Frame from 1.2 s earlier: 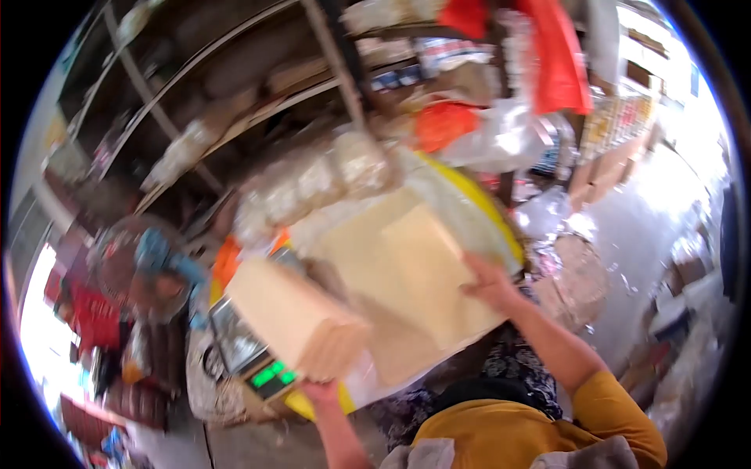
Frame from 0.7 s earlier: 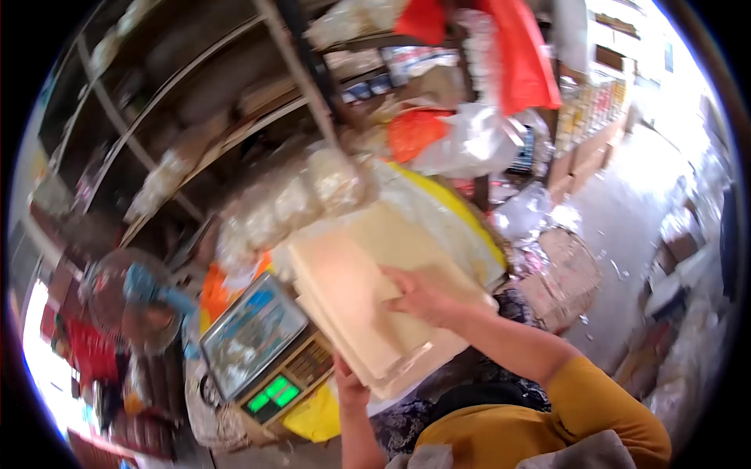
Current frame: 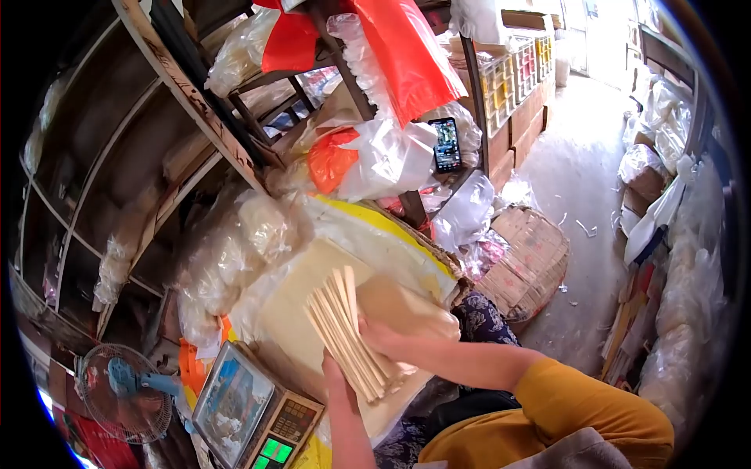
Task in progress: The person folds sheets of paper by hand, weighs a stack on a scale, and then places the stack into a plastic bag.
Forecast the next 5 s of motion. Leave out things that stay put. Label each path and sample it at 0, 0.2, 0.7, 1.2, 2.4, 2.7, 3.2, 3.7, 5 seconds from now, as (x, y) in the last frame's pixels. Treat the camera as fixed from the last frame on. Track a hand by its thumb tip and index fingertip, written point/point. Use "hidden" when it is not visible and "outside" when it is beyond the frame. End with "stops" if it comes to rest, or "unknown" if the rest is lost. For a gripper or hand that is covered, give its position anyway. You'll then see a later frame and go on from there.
stack of folded tan paper: (349, 334) (328, 331) (320, 330) (346, 325) (340, 328) stops
clear plastic bag: hidden hidden hidden hidden hidden (403, 165) (406, 201) (432, 339) (411, 396)
left hand: (325, 342)/(335, 336) (307, 347)/(317, 333) (295, 349)/(299, 337) (323, 355)/(329, 342) (325, 395)/(318, 385) (330, 406)/(324, 398) (332, 405)/(327, 398) (449, 364)/(435, 348) (473, 396)/(464, 400)
right hand: (361, 315)/(356, 315) (343, 318)/(332, 305) (344, 310)/(341, 315) (370, 326)/(357, 313) (424, 331)/(408, 333) (386, 199)/(384, 196) (381, 260)/(389, 258) (491, 359)/(489, 347) (471, 405)/(478, 391)

